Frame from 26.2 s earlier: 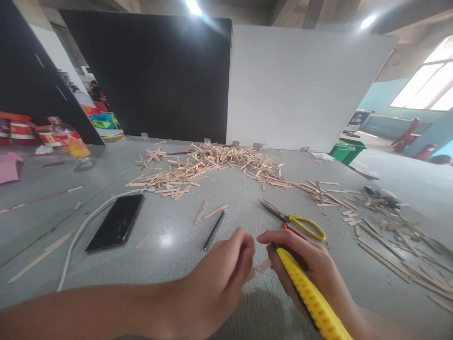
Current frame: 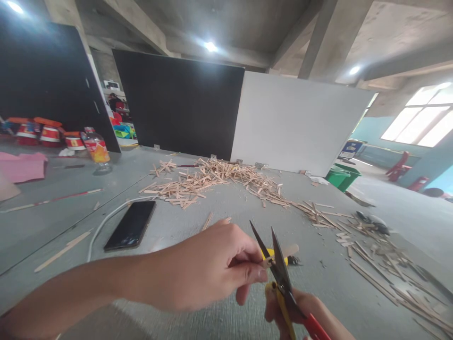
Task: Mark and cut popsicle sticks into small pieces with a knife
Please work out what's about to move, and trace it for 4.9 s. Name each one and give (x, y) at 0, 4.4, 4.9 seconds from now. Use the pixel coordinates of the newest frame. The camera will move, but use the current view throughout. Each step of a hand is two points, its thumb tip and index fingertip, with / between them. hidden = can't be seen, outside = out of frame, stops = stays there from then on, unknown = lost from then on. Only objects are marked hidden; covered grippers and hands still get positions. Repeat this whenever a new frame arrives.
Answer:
wooden popsicle stick: (270, 261) (270, 248) (225, 182)
left hand: (270, 273)/(258, 299) (271, 262)/(254, 287) (224, 191)/(217, 201)

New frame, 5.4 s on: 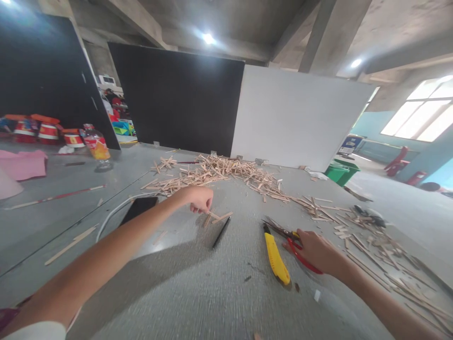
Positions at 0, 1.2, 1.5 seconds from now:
red and yellow scissors: (291, 240) (301, 233) (301, 233)
black pen: (222, 232) (222, 232) (257, 263)
wooden popsicle stick piece: (222, 217) (252, 251) (258, 241)
left hand: (213, 213)/(212, 209) (255, 247)/(250, 243) (238, 242)/(243, 246)
right hand: (284, 241)/(297, 246) (291, 252)/(286, 256) (279, 266)/(270, 269)

